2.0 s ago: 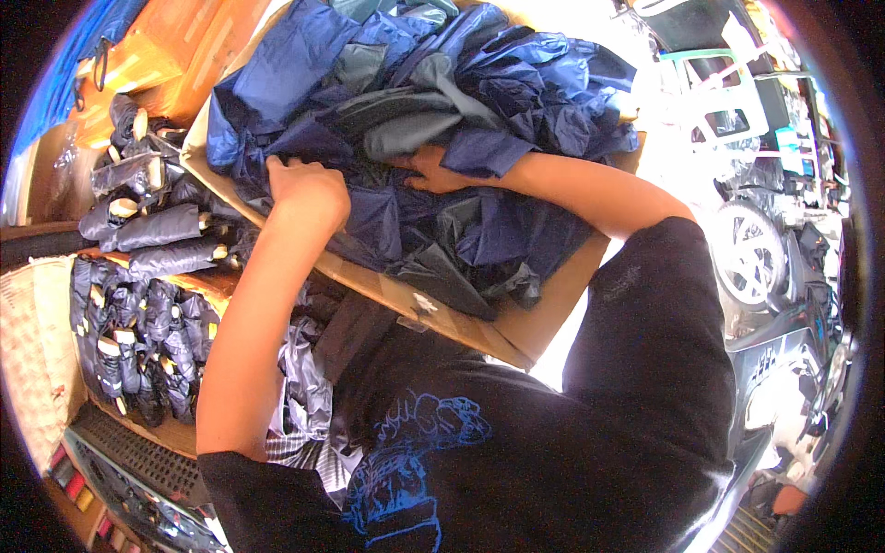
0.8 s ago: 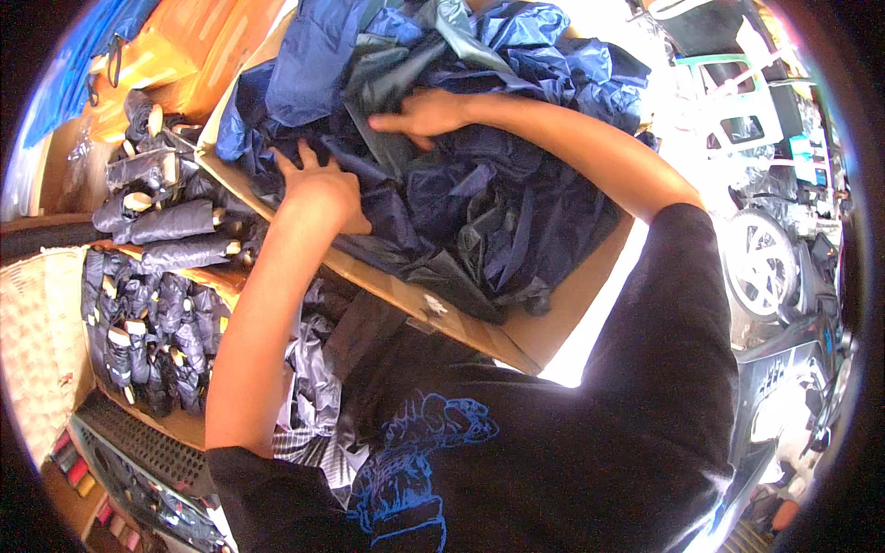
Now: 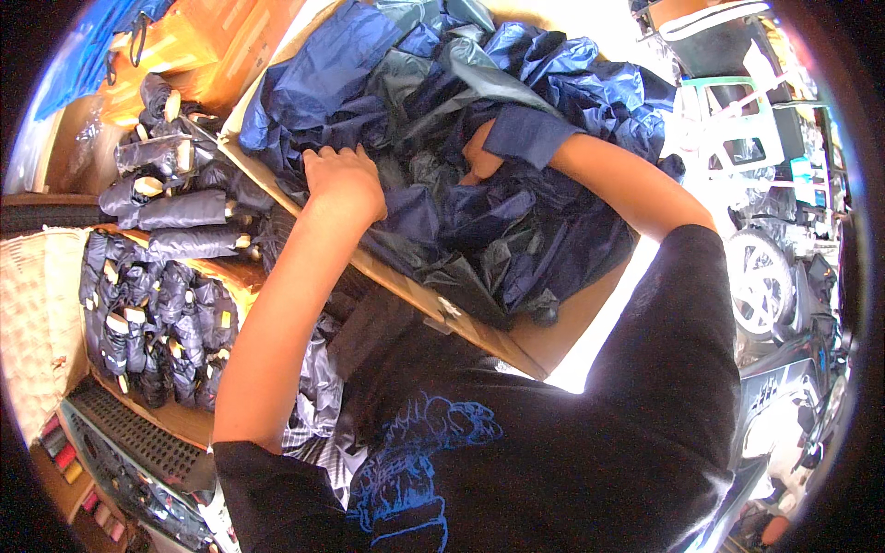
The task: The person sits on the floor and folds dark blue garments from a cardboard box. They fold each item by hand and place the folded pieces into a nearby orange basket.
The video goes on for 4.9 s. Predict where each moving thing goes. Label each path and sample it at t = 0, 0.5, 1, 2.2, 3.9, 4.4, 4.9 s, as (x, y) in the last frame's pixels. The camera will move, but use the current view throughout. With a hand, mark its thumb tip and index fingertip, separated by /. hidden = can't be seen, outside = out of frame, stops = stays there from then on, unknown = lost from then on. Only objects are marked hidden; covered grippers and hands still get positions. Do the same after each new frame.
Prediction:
pile of blue and grey fabric sleeves: (454, 149) (453, 148) (450, 148) (452, 147) (402, 183) stops
black fabric umbrella sleeve: hidden hidden hidden hidden (311, 398) (263, 422) (284, 441)
left hand: (378, 215)/(353, 143) (380, 218)/(353, 178) (381, 220)/(353, 178) (385, 219)/(356, 180) (309, 398)/(304, 391) (264, 436)/(236, 428) (290, 467)/(278, 471)
right hand: (453, 183)/(470, 155) (457, 159)/(450, 142) (451, 183)/(447, 168) (421, 166)/(417, 155) (326, 402)/(280, 385) (291, 439)/(247, 408) (311, 452)/(278, 428)

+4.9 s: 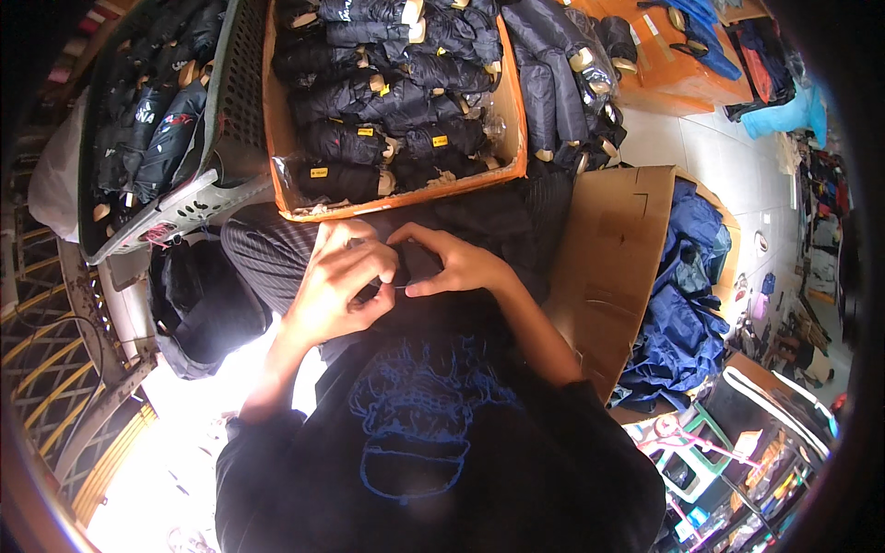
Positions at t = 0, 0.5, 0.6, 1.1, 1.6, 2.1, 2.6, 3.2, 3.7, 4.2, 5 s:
black fabric umbrella sleeve: (408, 265) (392, 246) (390, 252) (361, 193) (441, 205) (403, 248) (452, 299) (346, 264) (371, 242) (349, 224) (351, 231)
left hand: (381, 286)/(383, 277) (355, 266)/(347, 252) (362, 262)/(353, 252) (375, 251)/(362, 225) (436, 286)/(429, 249) (409, 294)/(405, 278) (450, 363)/(458, 348) (389, 305)/(353, 219) (403, 262)/(371, 211) (394, 246)/(368, 204) (268, 250)/(332, 176)
right hand: (408, 300)/(388, 245) (422, 267)/(405, 218) (422, 267)/(402, 226) (435, 207)/(424, 200) (479, 169)/(444, 161) (463, 241)/(492, 180) (415, 343)/(439, 236) (334, 290)/(328, 236) (346, 293)/(357, 194) (409, 148)/(400, 123) (443, 155)/(425, 122)

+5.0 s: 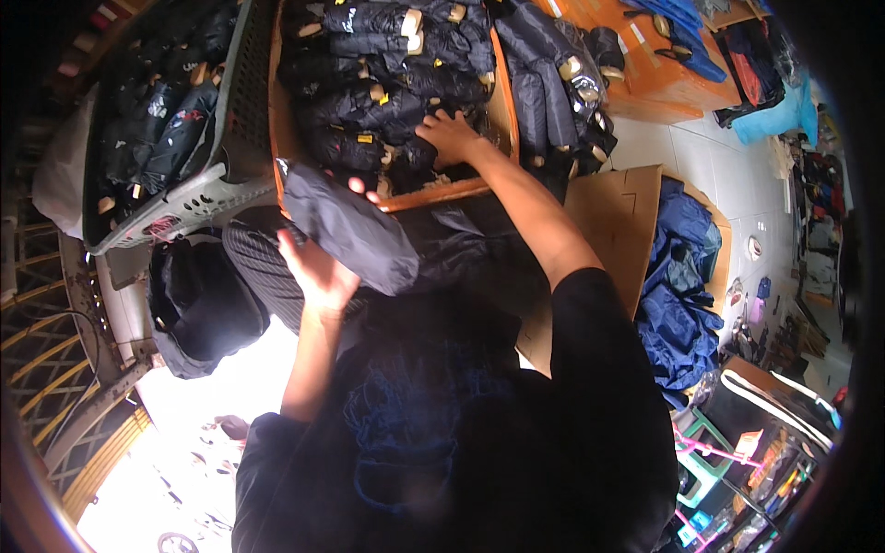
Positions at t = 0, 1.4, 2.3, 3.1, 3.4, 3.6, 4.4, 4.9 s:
black fabric umbrella sleeve: (351, 228) (443, 289) (427, 304) (413, 272) (406, 220) (409, 220) (405, 229) (405, 237)
folded black umbrella with yellow sticker: (431, 147) (533, 302) (478, 345) (468, 311) (451, 276) (467, 295) (479, 303) (449, 288)
left hand: (271, 242)/(334, 176) (454, 315)/(460, 262) (425, 327)/(431, 314) (432, 311)/(434, 304) (412, 271)/(410, 266) (390, 254)/(388, 251) (411, 271)/(410, 267) (407, 281)/(408, 275)
right hand: (439, 164)/(422, 132) (514, 307)/(486, 285) (467, 368)/(473, 307) (449, 333)/(481, 273) (432, 300)/(475, 243) (461, 320)/(460, 255) (496, 310)/(458, 246) (441, 308)/(453, 249)

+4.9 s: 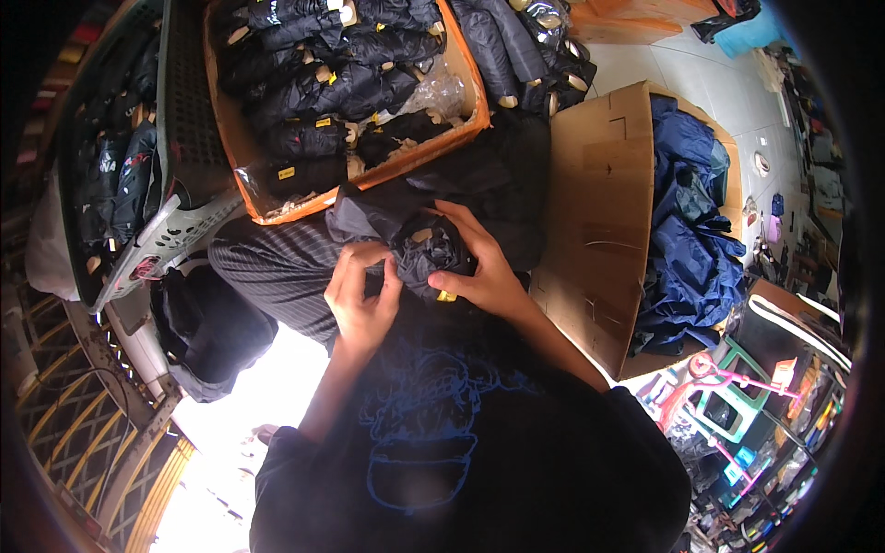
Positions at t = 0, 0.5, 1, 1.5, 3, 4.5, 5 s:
black fabric umbrella sleeve: (373, 214) (382, 215) (365, 227) (377, 215) (371, 211) (395, 204) (429, 195)
folded black umbrella with yellow sticker: (433, 259) (439, 259) (430, 263) (429, 267) (428, 256) (428, 254) (450, 251)
left hand: (387, 260)/(384, 254) (396, 255)/(385, 228) (382, 252)/(372, 237) (384, 259)/(379, 258) (402, 239)/(395, 226) (401, 236)/(398, 234) (427, 232)/(424, 230)
right hand: (427, 282)/(430, 215) (439, 276)/(440, 223) (436, 287)/(430, 227) (430, 290)/(439, 226) (424, 262)/(434, 214) (425, 273)/(444, 220) (462, 253)/(473, 223)

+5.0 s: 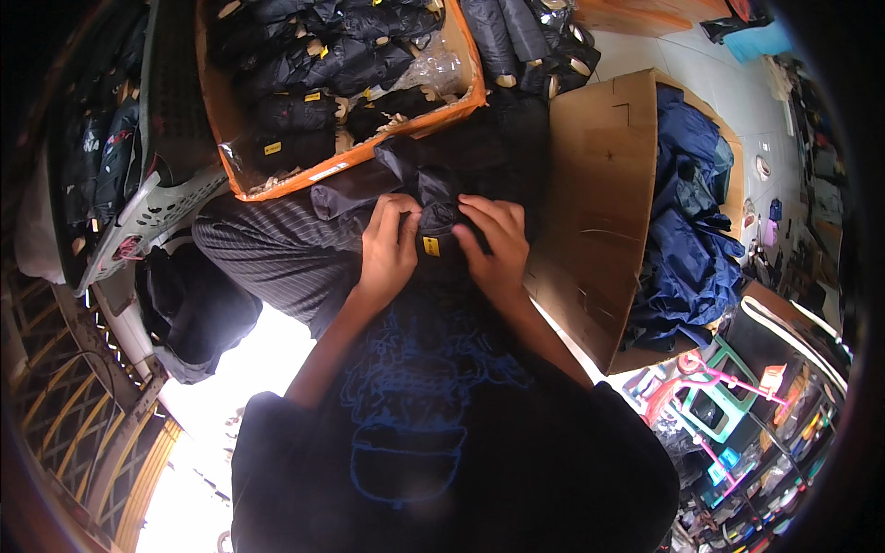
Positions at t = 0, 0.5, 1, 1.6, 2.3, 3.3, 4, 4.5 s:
black fabric umbrella sleeve: (418, 173) (420, 163) (410, 173) (417, 166) (402, 138) (367, 148) (378, 159) (372, 172)
folded black umbrella with yellow sticker: (437, 232) (445, 233) (444, 250) (443, 237) (456, 234) (446, 207) (438, 221) (422, 242)
left hand: (414, 212)/(411, 209) (424, 217)/(421, 211) (421, 239)/(416, 234) (414, 212)/(416, 196) (395, 185)/(394, 178) (386, 178)/(387, 172) (392, 220)/(390, 217) (383, 242)/(382, 242)
right hand: (450, 234)/(463, 204) (472, 209)/(473, 205) (472, 228)/(481, 205) (425, 271)/(453, 199) (463, 271)/(440, 199) (450, 240)/(431, 168) (423, 246)/(435, 188) (409, 262)/(434, 208)

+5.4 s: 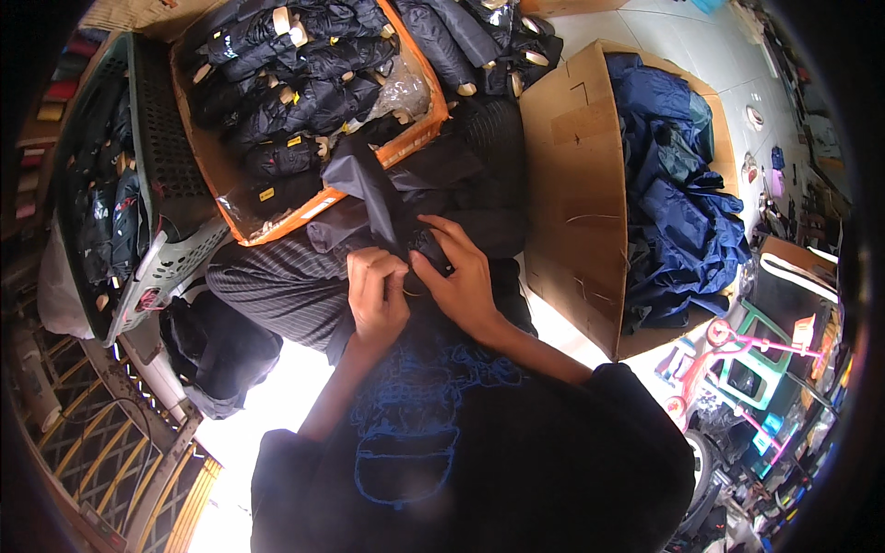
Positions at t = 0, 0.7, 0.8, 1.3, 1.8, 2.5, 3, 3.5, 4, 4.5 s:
black fabric umbrella sleeve: (371, 191) (381, 176) (387, 175) (383, 177) (392, 180) (394, 207) (397, 200) (399, 215) (395, 220) (389, 220)
folded black umbrella with yellow sticker: (425, 254) (406, 255) (405, 257) (410, 263) (406, 267) (403, 274) (402, 269) (414, 277) (416, 278) (407, 278)
left hand: (401, 262)/(397, 263) (378, 243)/(376, 237) (375, 243)/(375, 237) (378, 256)/(381, 253) (386, 253)/(379, 244) (375, 232)/(377, 206) (363, 249)/(376, 221) (394, 271)/(388, 243) (397, 273)/(387, 269) (379, 271)/(375, 263)

